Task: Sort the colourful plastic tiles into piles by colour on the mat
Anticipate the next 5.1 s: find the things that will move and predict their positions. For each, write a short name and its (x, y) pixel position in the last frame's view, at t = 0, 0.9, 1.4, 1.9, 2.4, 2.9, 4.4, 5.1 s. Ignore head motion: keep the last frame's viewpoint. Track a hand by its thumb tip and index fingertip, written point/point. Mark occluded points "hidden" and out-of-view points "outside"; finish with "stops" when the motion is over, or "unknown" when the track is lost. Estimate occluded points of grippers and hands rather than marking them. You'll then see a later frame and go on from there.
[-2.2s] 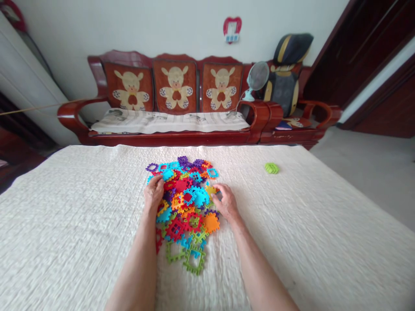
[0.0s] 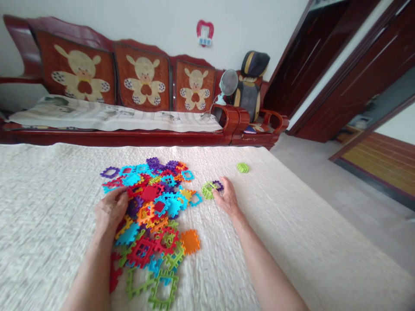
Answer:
stack of green tiles: (243, 168) (243, 168) (243, 168) (243, 168) (242, 166) (229, 165) stops
green frame tile: (208, 188) (209, 183) (244, 165) (243, 165) (242, 164) (229, 163) stops
green lattice tile: (208, 194) (205, 196) (205, 196) (205, 196) (205, 196) (205, 196) (206, 194) (216, 190)
purple frame tile: (217, 186) (201, 205) stops
right hand: (215, 191)/(217, 180) (211, 190)/(212, 179) (242, 167)/(247, 164) (238, 168)/(248, 163) (238, 169)/(248, 164) (225, 168)/(234, 162) (212, 200)/(204, 187) (219, 200)/(214, 180)

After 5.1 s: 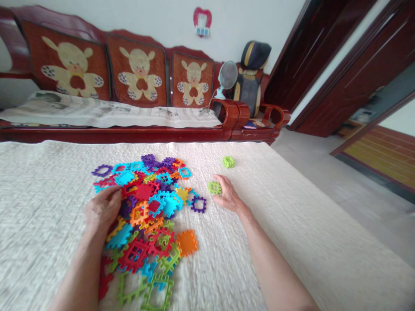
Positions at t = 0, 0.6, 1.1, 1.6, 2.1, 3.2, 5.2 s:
green lattice tile: (215, 187) (222, 177) (231, 159) stops
right hand: (217, 198)/(212, 177) (220, 182)/(223, 172) (231, 163)/(231, 153) (231, 162)/(234, 153) (225, 160)/(231, 152) (145, 208)/(136, 196) (206, 188)/(206, 177)

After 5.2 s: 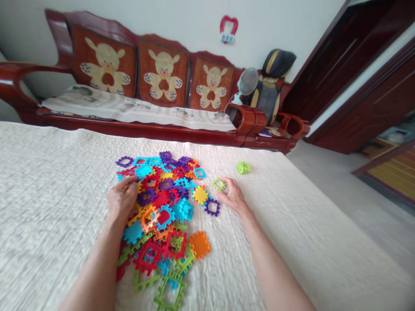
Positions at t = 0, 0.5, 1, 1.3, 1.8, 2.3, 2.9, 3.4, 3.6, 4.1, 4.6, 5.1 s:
green frame tile: (219, 184) (219, 185) (217, 184) (228, 175) (247, 164) stops
right hand: (219, 191)/(220, 180) (219, 190)/(220, 178) (216, 188)/(219, 180) (226, 178)/(229, 173) (245, 166)/(248, 163) (241, 168)/(246, 162) (215, 194)/(216, 184) (203, 202)/(203, 194) stops

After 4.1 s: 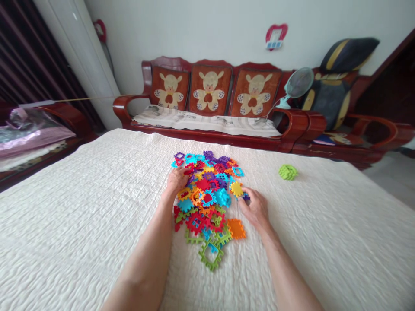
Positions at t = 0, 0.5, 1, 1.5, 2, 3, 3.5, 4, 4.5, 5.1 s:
purple frame tile: (246, 197) (246, 197) (246, 197) (241, 196) (246, 204) (247, 209) stops
green lattice tile: (222, 236) (222, 236) (222, 236) (222, 236) (222, 236) (224, 238) (223, 229) (218, 241) (213, 252) (210, 250)
solid orange square tile: (237, 229) (237, 229) (237, 229) (237, 229) (237, 229) (241, 226) (245, 226) stops
left hand: (187, 175)/(190, 171) (201, 180)/(198, 173) (185, 178)/(188, 174) (192, 181)/(192, 177) (186, 176)/(189, 177) (181, 191)/(186, 187) stops
right hand: (241, 197)/(240, 190) (241, 197)/(240, 189) (241, 197)/(240, 189) (237, 197)/(236, 190) (250, 195)/(246, 194) (225, 243)/(221, 237) (225, 234)/(223, 222) (222, 238)/(217, 227) (214, 247)/(208, 231) (205, 262)/(205, 233)

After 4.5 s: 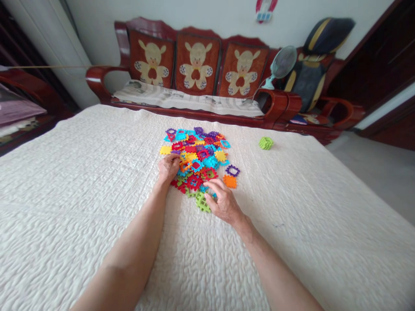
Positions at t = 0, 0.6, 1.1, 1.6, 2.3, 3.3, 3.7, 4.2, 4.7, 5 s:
green lattice tile: (206, 200) (204, 200) (203, 201) (237, 173) (269, 151) stops
green frame tile: (204, 203) (202, 202) (202, 202) (237, 174) (269, 152) stops
right hand: (207, 194)/(202, 184) (200, 206)/(200, 187) (201, 208)/(202, 186) (233, 179)/(238, 161) (265, 154)/(276, 148) (264, 155)/(276, 150) (264, 155)/(276, 150) (264, 155)/(275, 151) (247, 158)/(251, 149) (204, 174)/(209, 161)

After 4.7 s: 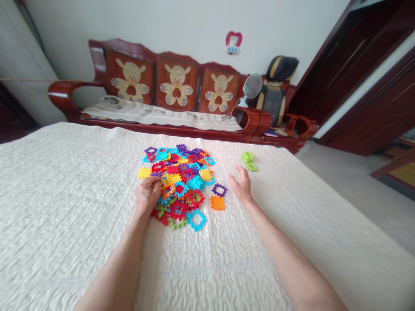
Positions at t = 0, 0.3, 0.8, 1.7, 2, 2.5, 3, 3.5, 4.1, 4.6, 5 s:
green triangular tile: hidden hidden (152, 214) (152, 214) (152, 214) (158, 228) (179, 196) (202, 191) (208, 181) (229, 182) (230, 184)
left hand: (157, 182)/(162, 180) (155, 181)/(160, 177) (158, 179)/(161, 178) (156, 181)/(155, 172) (154, 179)/(154, 174) (158, 179)/(157, 178) stops
right hand: (232, 174)/(235, 165) (188, 198)/(193, 182) (182, 206)/(186, 187) (193, 202)/(187, 193) (175, 216)/(164, 209) (163, 228)/(160, 223) (185, 198)/(180, 194) (206, 188)/(203, 187) (211, 188)/(209, 180) (229, 186)/(232, 179) (230, 192)/(230, 177)

